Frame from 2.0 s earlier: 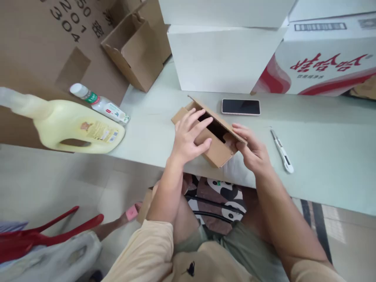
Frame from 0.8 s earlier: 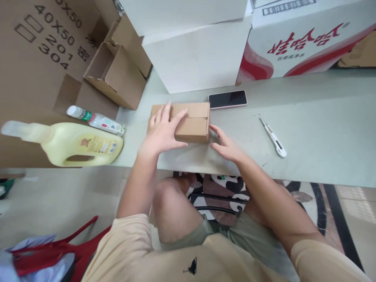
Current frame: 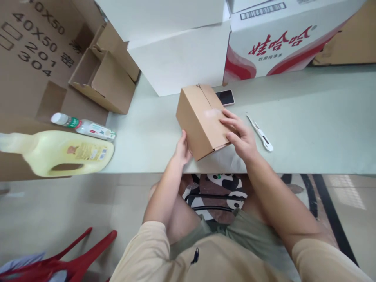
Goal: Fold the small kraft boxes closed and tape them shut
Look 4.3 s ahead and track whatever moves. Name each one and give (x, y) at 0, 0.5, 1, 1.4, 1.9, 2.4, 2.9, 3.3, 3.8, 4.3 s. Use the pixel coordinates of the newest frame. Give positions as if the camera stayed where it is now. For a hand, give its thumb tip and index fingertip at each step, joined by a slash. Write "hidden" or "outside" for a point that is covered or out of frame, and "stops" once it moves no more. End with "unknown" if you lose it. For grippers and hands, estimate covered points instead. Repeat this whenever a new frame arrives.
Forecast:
small kraft box: (203, 121) (190, 125) (196, 125) (196, 124) (196, 125) (200, 126) (193, 126) (194, 126) (194, 126) (183, 118)
white utility knife: (260, 133) (260, 133) (260, 133) (260, 133) (265, 121) (264, 119) (226, 141) (224, 146) (234, 154) (238, 127)
left hand: (184, 127)/(198, 128) (186, 144)/(196, 129) (186, 142)/(195, 128) (186, 142)/(194, 128) (187, 144)/(195, 129) (195, 146)/(204, 131) (195, 147)/(204, 130) (195, 146)/(203, 131) (193, 147)/(201, 132) (152, 135)/(162, 126)
right hand: (226, 134)/(218, 120) (208, 143)/(202, 133) (296, 118)/(274, 131) (281, 112)/(267, 128) (258, 124)/(262, 120) (256, 113)/(245, 111) (209, 132)/(209, 132) (209, 135)/(208, 138) (215, 139)/(216, 146) (241, 132)/(238, 121)

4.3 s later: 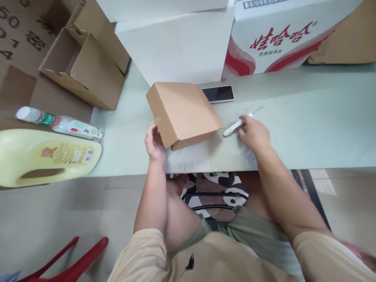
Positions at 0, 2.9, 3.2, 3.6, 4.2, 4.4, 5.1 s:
small kraft box: (183, 114) (234, 112) (231, 121) (232, 124) outside outside (218, 74)
left hand: (149, 134)/(159, 123) (179, 131)/(177, 121) (178, 139)/(179, 129) (179, 130)/(174, 124) (191, 126)/(190, 125) (194, 125)/(192, 125) (153, 136)/(158, 138)
right hand: (241, 130)/(238, 118) (244, 115)/(237, 111) (246, 119)/(245, 115) (252, 130)/(248, 131) outside outside (174, 102)/(184, 108)

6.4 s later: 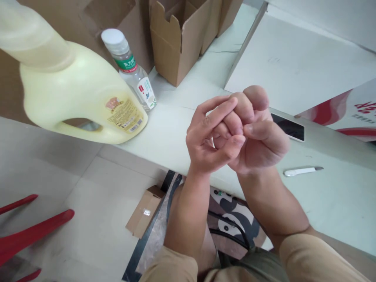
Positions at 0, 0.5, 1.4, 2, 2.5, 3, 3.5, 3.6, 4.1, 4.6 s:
small kraft box: (177, 41) (177, 41) (177, 41) (200, 72) (283, 162) (263, 159) (256, 124) (261, 123) (247, 131) (270, 146)
left hand: (244, 136)/(247, 101) (246, 142)/(247, 105) (182, 124)/(190, 113) (162, 122)/(167, 117) (292, 152)/(283, 149) (290, 142)/(285, 138) (255, 123)/(246, 117) (263, 132)/(250, 125) (269, 139)/(259, 133) (283, 147)/(268, 126)
right hand: (243, 126)/(258, 114) (238, 130)/(254, 117) (184, 58)/(187, 41) (228, 81)/(226, 81) unknown

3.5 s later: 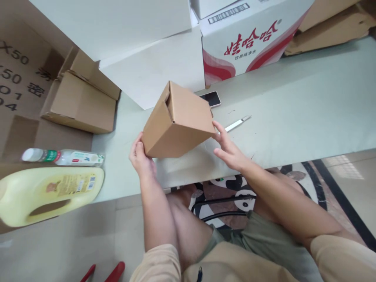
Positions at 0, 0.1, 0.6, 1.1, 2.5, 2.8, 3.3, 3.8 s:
white utility knife: (236, 125) (236, 125) (236, 125) (236, 125) (222, 139) (216, 144) (216, 145) (276, 133)
small kraft box: (177, 121) (178, 119) (170, 135) (186, 136) (196, 152) (194, 152) (196, 151) (198, 150)
left hand: (139, 141)/(143, 135) (146, 144)/(152, 137) (144, 149)/(161, 138) (165, 144)/(159, 130) (180, 153)/(183, 136) (180, 153)/(183, 136) (179, 153)/(183, 137) (173, 155)/(176, 137)
right hand: (214, 151)/(212, 122) (212, 154)/(213, 121) (205, 165)/(195, 137) (199, 164)/(189, 146) (199, 148)/(193, 146) (198, 150)/(189, 150) (200, 150)/(193, 153) (264, 135)/(242, 137)

